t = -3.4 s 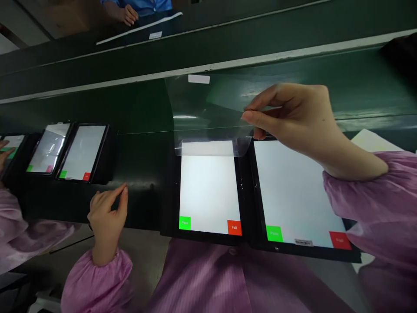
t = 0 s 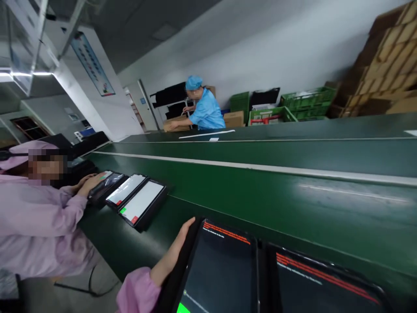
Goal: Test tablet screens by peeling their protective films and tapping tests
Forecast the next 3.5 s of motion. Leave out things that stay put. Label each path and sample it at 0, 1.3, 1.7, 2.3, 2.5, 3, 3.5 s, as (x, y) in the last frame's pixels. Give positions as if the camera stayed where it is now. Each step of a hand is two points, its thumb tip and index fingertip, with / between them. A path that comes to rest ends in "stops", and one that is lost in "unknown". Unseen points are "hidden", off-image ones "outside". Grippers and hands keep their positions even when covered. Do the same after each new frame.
left hand: (183, 226)/(195, 218) (193, 209)/(199, 214) (174, 293)/(174, 255) (171, 294)/(172, 254) (188, 251)/(194, 237) (196, 255)/(203, 244) (200, 238)/(204, 234)

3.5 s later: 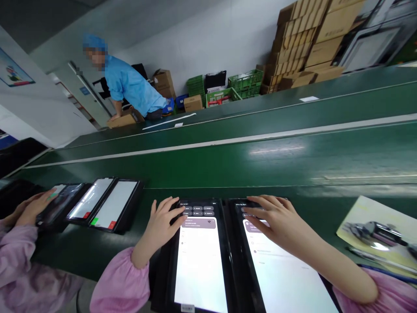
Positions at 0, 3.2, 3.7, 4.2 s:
left hand: (182, 215)/(185, 210) (175, 219)/(171, 200) (177, 177)/(183, 178) (184, 187)/(186, 195)

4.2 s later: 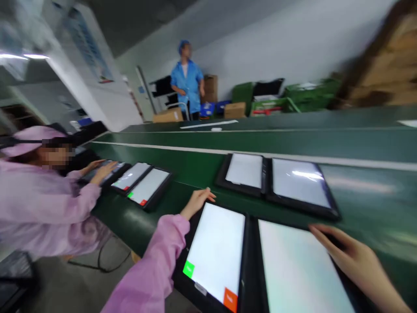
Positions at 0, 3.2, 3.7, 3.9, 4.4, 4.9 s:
clear protective film with white label: hidden hidden hidden (333, 285) (351, 272) (323, 216)
right hand: (307, 217)/(308, 224) (336, 240)/(335, 242) (356, 245)/(349, 244) outside outside (336, 213)/(333, 220)

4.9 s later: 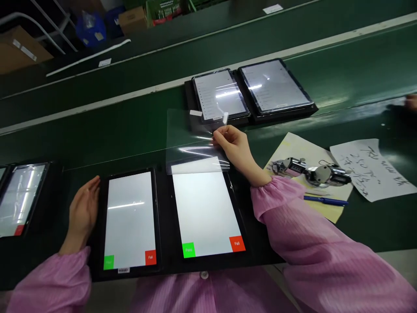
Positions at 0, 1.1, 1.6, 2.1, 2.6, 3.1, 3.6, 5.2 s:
clear protective film with white label: (197, 142) (192, 146) (189, 148) (194, 149) (195, 146) (195, 145) (195, 143) (199, 181)
left hand: (90, 183)/(98, 176) (101, 176)/(109, 172) unknown
right hand: (213, 129)/(216, 135) (217, 128)/(215, 137) (215, 130)/(215, 138) (214, 130)/(214, 139) (214, 129)/(213, 138) (213, 130)/(213, 138) (213, 131)/(214, 138) (232, 184)/(231, 184)

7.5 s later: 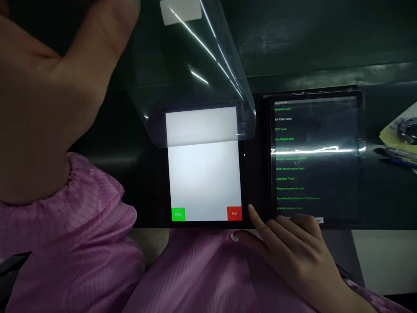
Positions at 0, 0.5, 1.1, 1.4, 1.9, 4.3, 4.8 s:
clear protective film with white label: hidden hidden (183, 72) (169, 55) (166, 52) hidden hidden
right hand: (246, 226)/(248, 207) (249, 224)/(249, 211) (229, 204)/(209, 179) (245, 163)/(240, 134) (202, 165)/(191, 136) unknown

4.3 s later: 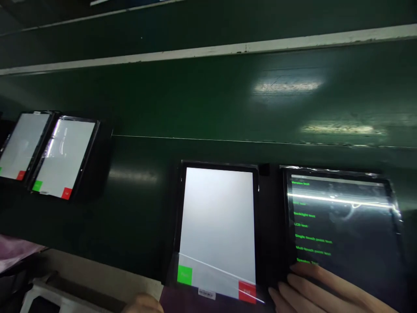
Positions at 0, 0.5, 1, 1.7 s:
clear protective film with white label: hidden hidden (204, 244) (218, 255)

